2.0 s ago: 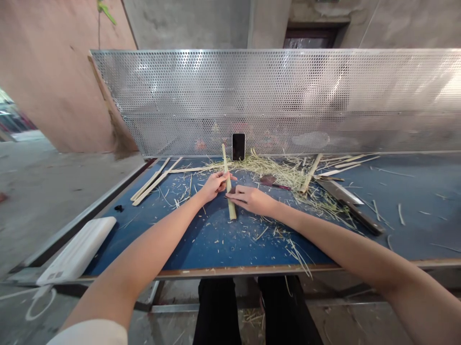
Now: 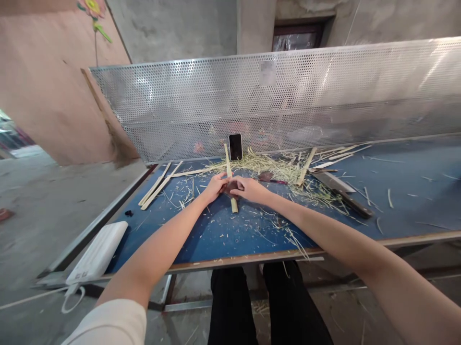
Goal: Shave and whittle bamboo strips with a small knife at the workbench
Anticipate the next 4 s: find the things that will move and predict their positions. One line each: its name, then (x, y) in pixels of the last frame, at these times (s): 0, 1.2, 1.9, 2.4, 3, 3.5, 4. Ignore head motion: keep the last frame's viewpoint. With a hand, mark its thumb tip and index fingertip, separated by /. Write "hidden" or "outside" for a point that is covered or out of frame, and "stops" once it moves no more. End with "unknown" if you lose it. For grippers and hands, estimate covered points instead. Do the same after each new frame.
dark brown sandpaper piece: (231, 188) (233, 198) (232, 204) (233, 207) (233, 208) (232, 196) (232, 207)
right hand: (233, 192)/(230, 184) (231, 195)/(243, 200) (231, 200)/(247, 199) (231, 204)/(247, 200) (231, 204)/(247, 200) (231, 198)/(248, 197) (230, 203)/(247, 200)

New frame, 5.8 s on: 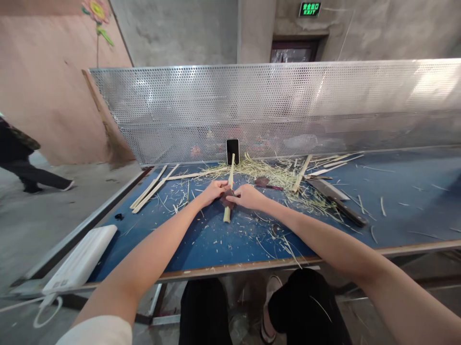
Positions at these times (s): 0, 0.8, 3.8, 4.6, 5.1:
dark brown sandpaper piece: (228, 199) (226, 212) (228, 202) (241, 178) (241, 177)
right hand: (228, 203)/(243, 204) (226, 207)/(241, 209) (227, 202)/(242, 205) (241, 176)/(253, 186) (240, 182)/(244, 190)

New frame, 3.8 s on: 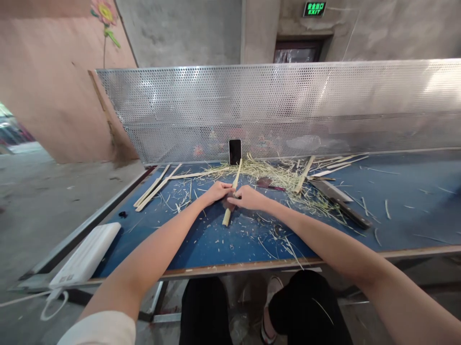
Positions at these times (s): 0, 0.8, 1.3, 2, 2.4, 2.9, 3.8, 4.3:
dark brown sandpaper piece: (230, 201) (243, 177) (243, 177) (246, 180) (241, 188) (251, 178) (249, 179) (253, 176)
right hand: (228, 202)/(243, 205) (243, 175)/(255, 186) (242, 182)/(245, 190) (242, 177)/(246, 190) (235, 185)/(240, 195) (249, 173)/(255, 187) (246, 175)/(254, 189) (250, 171)/(257, 187)

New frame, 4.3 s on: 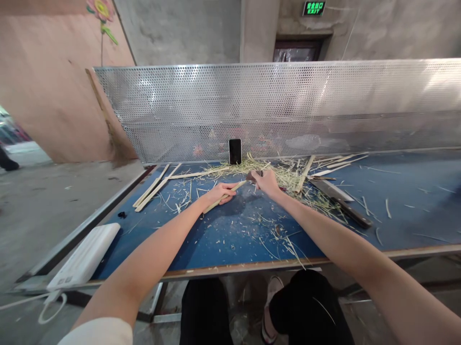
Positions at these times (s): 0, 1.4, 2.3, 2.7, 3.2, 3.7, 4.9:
long pale bamboo strip: (237, 187) (234, 181) (245, 179) (241, 180) (230, 181) (232, 182) (234, 185)
dark brown sandpaper piece: (254, 175) (260, 169) (257, 179) (255, 177) (248, 181) (248, 183) (244, 184)
left hand: (236, 194)/(243, 186) (234, 189)/(238, 176) (236, 189)/(244, 177) (235, 189)/(241, 178) (227, 187)/(226, 186) (233, 185)/(227, 190) (236, 186)/(230, 195)
right hand: (251, 171)/(258, 186) (260, 163)/(257, 165) (255, 168)/(255, 183) (251, 168)/(252, 181) (240, 184)/(240, 179) (240, 185)/(242, 190) (238, 185)/(247, 193)

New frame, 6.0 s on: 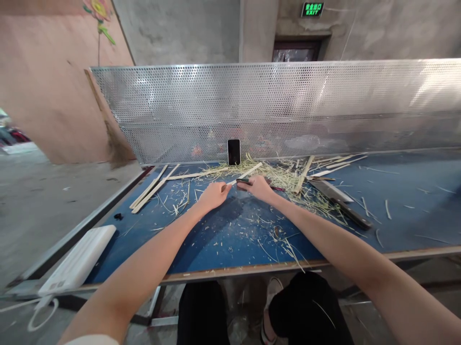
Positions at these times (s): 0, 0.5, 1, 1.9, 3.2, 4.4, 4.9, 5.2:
dark brown sandpaper piece: (243, 182) (243, 183) (248, 175) (247, 177) (256, 174) stops
right hand: (237, 184)/(249, 192) (238, 184)/(250, 192) (243, 176)/(254, 187) (242, 179)/(252, 188) (253, 173)/(257, 183) (250, 169)/(255, 187) (251, 168)/(256, 184) (251, 167)/(255, 180)

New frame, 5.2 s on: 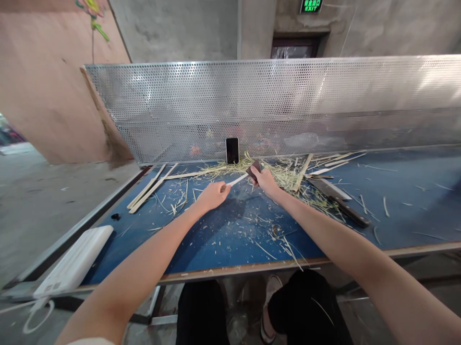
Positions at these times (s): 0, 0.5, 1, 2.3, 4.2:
long pale bamboo strip: (228, 186) (230, 186) (233, 183) (236, 180) (239, 177)
dark brown sandpaper piece: (254, 171) (248, 174) (245, 176) (241, 180) (245, 176)
right hand: (249, 165)/(253, 179) (245, 168)/(245, 182) (240, 172)/(241, 187) (238, 182)/(233, 186) (238, 174)/(246, 190)

